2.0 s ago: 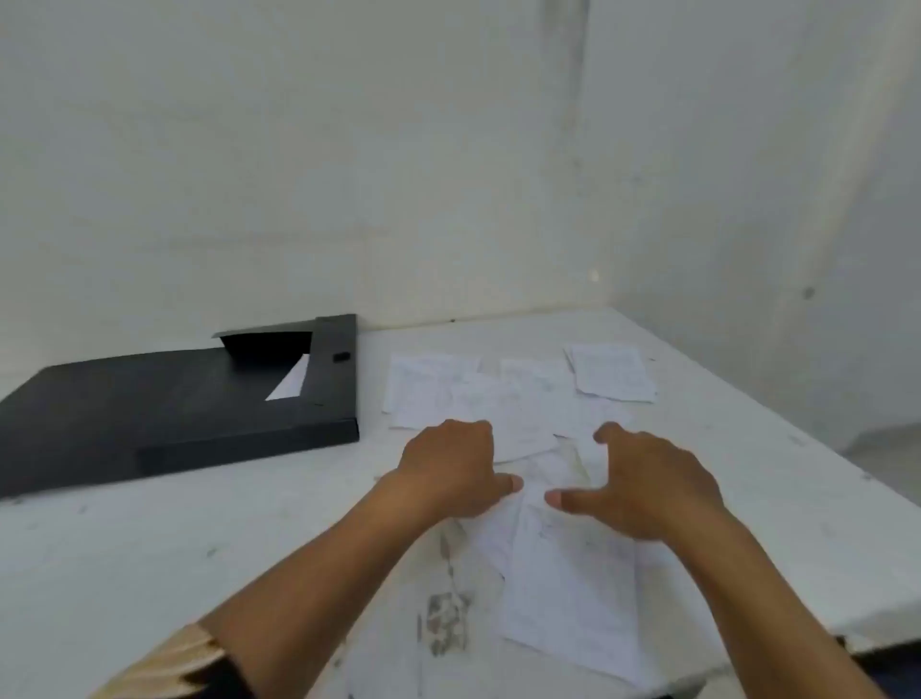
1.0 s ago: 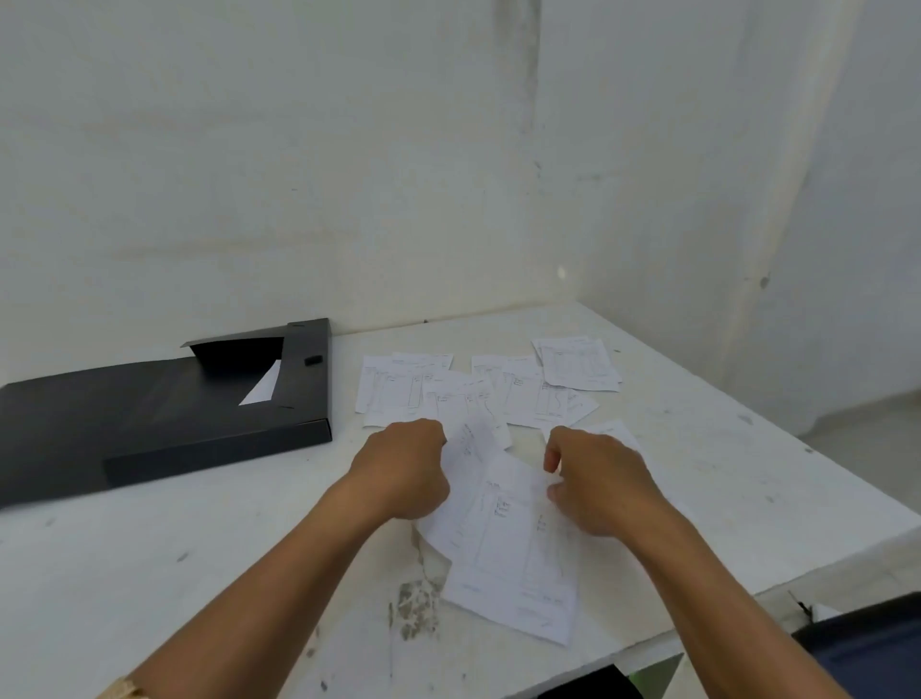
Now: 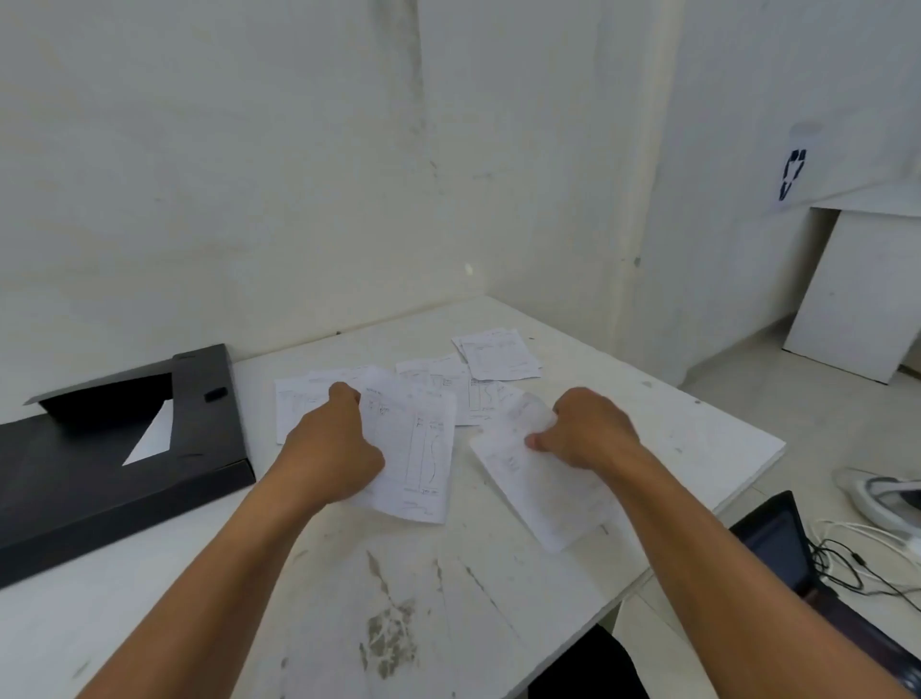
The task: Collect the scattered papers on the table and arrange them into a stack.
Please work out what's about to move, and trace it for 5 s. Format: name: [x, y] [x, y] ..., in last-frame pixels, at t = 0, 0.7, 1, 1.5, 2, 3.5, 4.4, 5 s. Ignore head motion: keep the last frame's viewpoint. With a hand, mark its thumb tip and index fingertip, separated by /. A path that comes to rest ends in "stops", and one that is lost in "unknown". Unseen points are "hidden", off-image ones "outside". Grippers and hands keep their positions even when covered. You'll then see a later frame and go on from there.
white paper slips: [497, 447] [437, 392] [418, 403] [429, 412] [432, 396] [455, 369] [485, 381] [479, 358]
left hand: [366, 452]/[359, 410] [300, 412]/[301, 400] [393, 423]/[371, 421] [406, 446]/[374, 428] [381, 409]/[384, 404] [383, 339]/[374, 333] [448, 388]/[435, 382] [437, 368]/[401, 337]
right hand: [528, 437]/[560, 423] [517, 345]/[527, 333] [459, 346]/[466, 346] [457, 368]/[464, 358] [471, 366]/[476, 354] [522, 327]/[536, 314] [540, 312]/[547, 312] [552, 311]/[550, 311]

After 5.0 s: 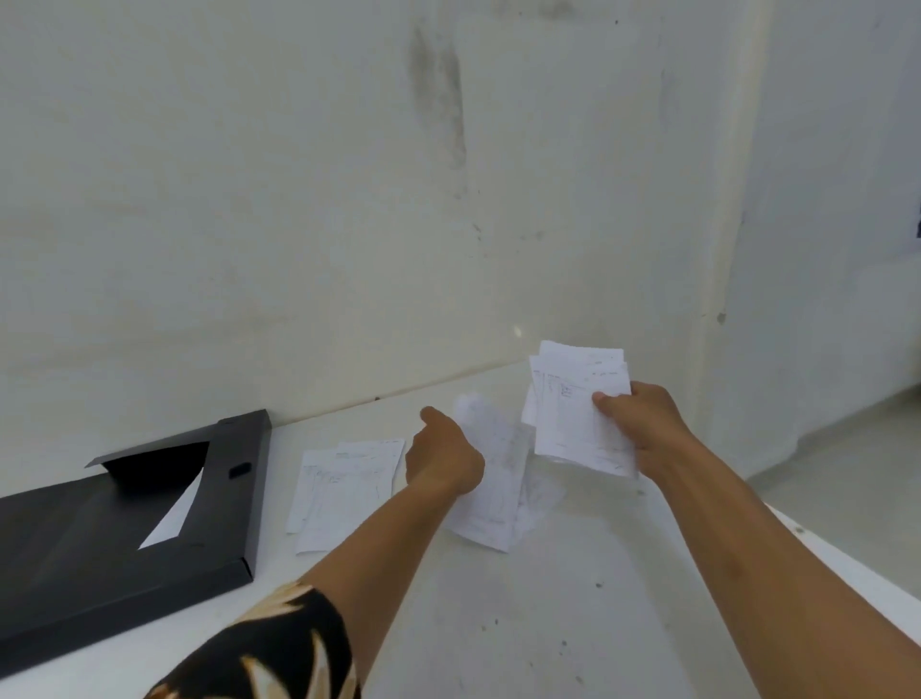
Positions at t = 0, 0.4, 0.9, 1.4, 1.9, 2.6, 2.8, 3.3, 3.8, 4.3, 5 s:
white paper slips: [511, 447] [455, 449] [420, 476] [451, 451] [456, 465] [416, 503] [415, 500] [415, 490] [431, 487] [435, 472] [361, 398]
left hand: [460, 458]/[426, 418] [342, 448]/[348, 439] [292, 443]/[289, 425] [274, 449]/[282, 426] [288, 451]/[296, 439] [350, 512]/[342, 501] [352, 507]/[347, 488] [340, 492]/[340, 490] [321, 473]/[296, 448] [320, 508]/[320, 503] [291, 387]/[268, 350]
right hand: [598, 396]/[597, 394] [512, 420]/[516, 418] [474, 469]/[486, 467] [488, 413]/[516, 413] [502, 441]/[522, 436] [483, 456]/[493, 461] [486, 458]/[496, 462] [485, 455]/[495, 455] [486, 454]/[497, 454] [490, 428]/[490, 428] [405, 364]/[397, 358]

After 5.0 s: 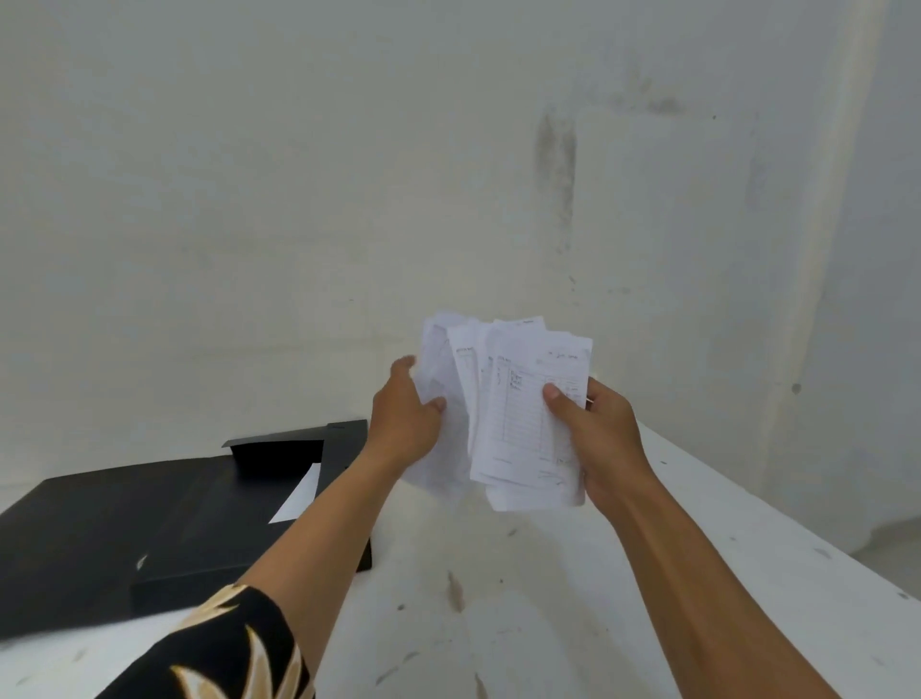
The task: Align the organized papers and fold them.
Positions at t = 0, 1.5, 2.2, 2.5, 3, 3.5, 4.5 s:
white paper slips: [501, 411] [489, 421] [487, 450] [486, 476] [496, 510] [503, 513] [506, 526]
left hand: [439, 395]/[418, 362] [464, 416]/[448, 393] [475, 449]/[448, 419] [475, 453]/[448, 416] [486, 456]/[462, 425] [485, 474]/[481, 453] [484, 457]/[466, 440]
right hand: [550, 386]/[542, 380] [509, 411]/[511, 394] [506, 431]/[519, 415] [503, 440]/[503, 414] [501, 456]/[507, 454] [505, 475]/[514, 452] [514, 444]/[524, 461]

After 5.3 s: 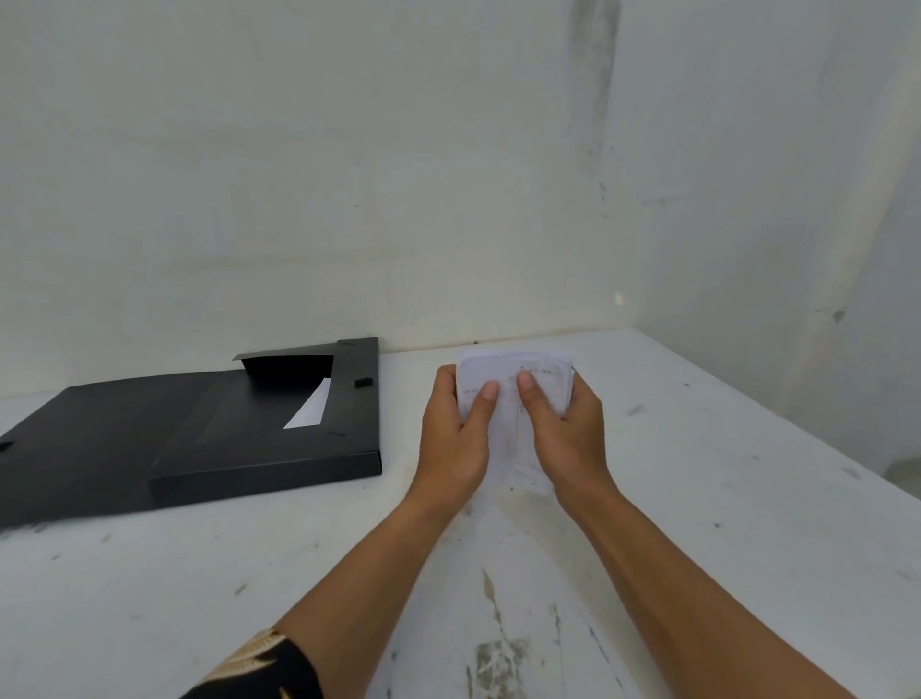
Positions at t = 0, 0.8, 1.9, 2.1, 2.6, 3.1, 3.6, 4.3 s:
white paper slips: [511, 419] [509, 422] [505, 423] [504, 421] [506, 384] [525, 405] [525, 412] [524, 449]
left hand: [489, 375]/[483, 367] [488, 387]/[482, 378] [477, 404]/[474, 399] [485, 410]/[478, 393] [480, 344]/[480, 323] [487, 380]/[476, 360] [486, 391]/[473, 377] [482, 434]/[469, 411]
right hand: [525, 371]/[526, 369] [522, 384]/[525, 381] [525, 412]/[527, 402] [519, 411]/[522, 401] [510, 353]/[513, 350] [549, 400]/[551, 376] [556, 412]/[558, 378] [558, 448]/[556, 418]

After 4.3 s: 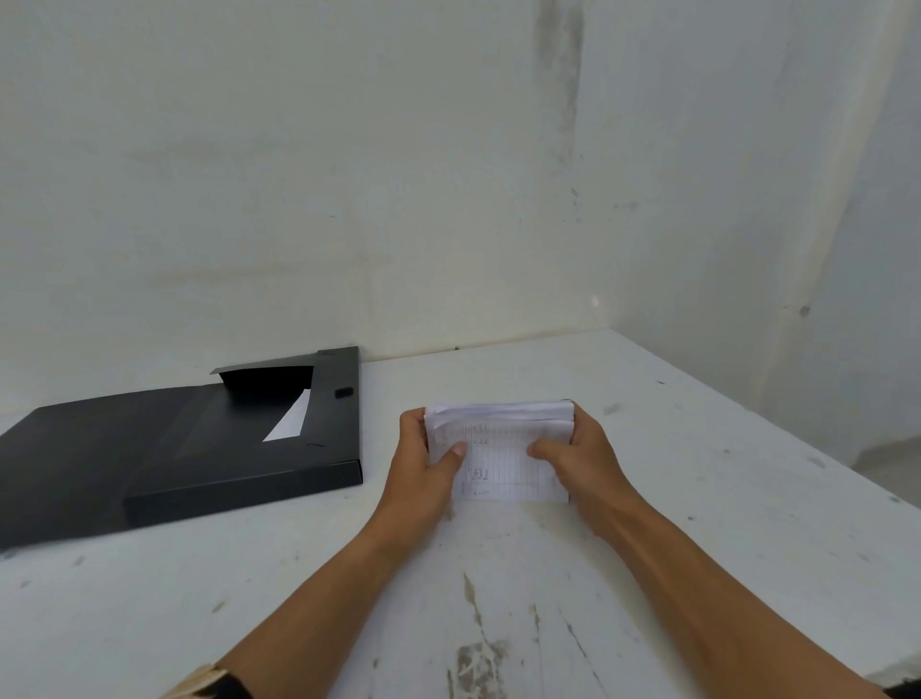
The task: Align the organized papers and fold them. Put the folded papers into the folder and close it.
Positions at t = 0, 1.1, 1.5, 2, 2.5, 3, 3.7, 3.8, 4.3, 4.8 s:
white paper slips: [501, 451] [520, 409] [510, 435] [454, 382] [162, 320] [285, 404] [294, 410] stops
black box folder: [240, 437] [240, 437] [240, 437] [240, 437] [240, 437] [240, 437] [240, 437] [240, 437] [227, 435] [206, 436]
left hand: [461, 439]/[446, 416] [501, 387]/[473, 353] [486, 410]/[483, 398] [425, 387]/[419, 382] [131, 361]/[130, 346] [255, 421]/[258, 415] [272, 423]/[272, 427] [231, 422]/[233, 429] outside outside
right hand: [535, 449]/[532, 420] [524, 388]/[524, 366] [513, 404]/[515, 389] [458, 378]/[457, 358] [286, 312]/[300, 318] [283, 419]/[315, 386] [282, 426]/[313, 389] [280, 425]/[313, 392] [274, 427]/[331, 398] [272, 434]/[328, 406]

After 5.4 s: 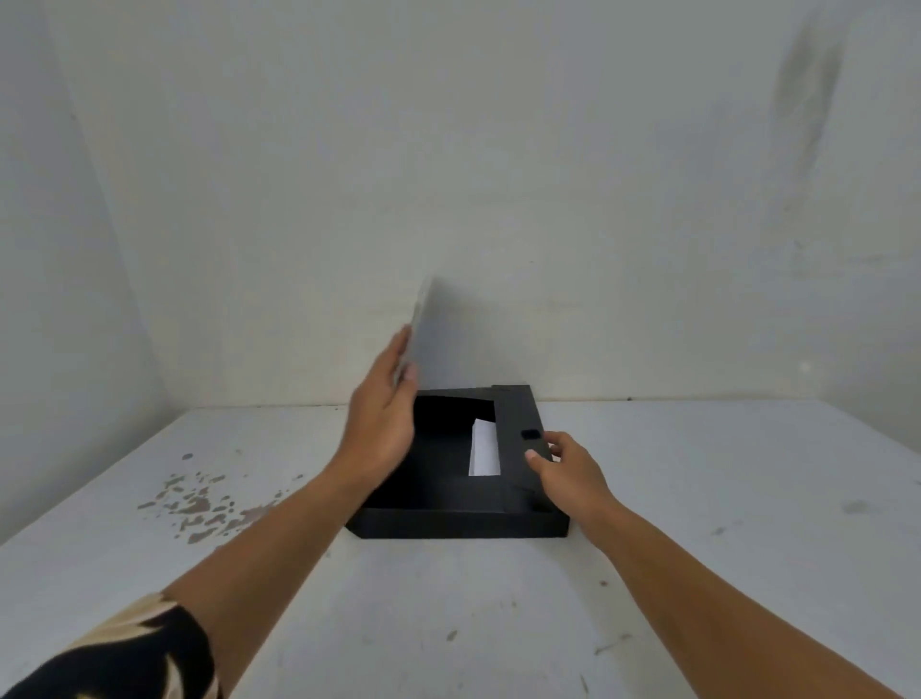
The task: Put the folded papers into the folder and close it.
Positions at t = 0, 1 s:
left hand: [410, 362]/[406, 324] [501, 528]/[485, 460]

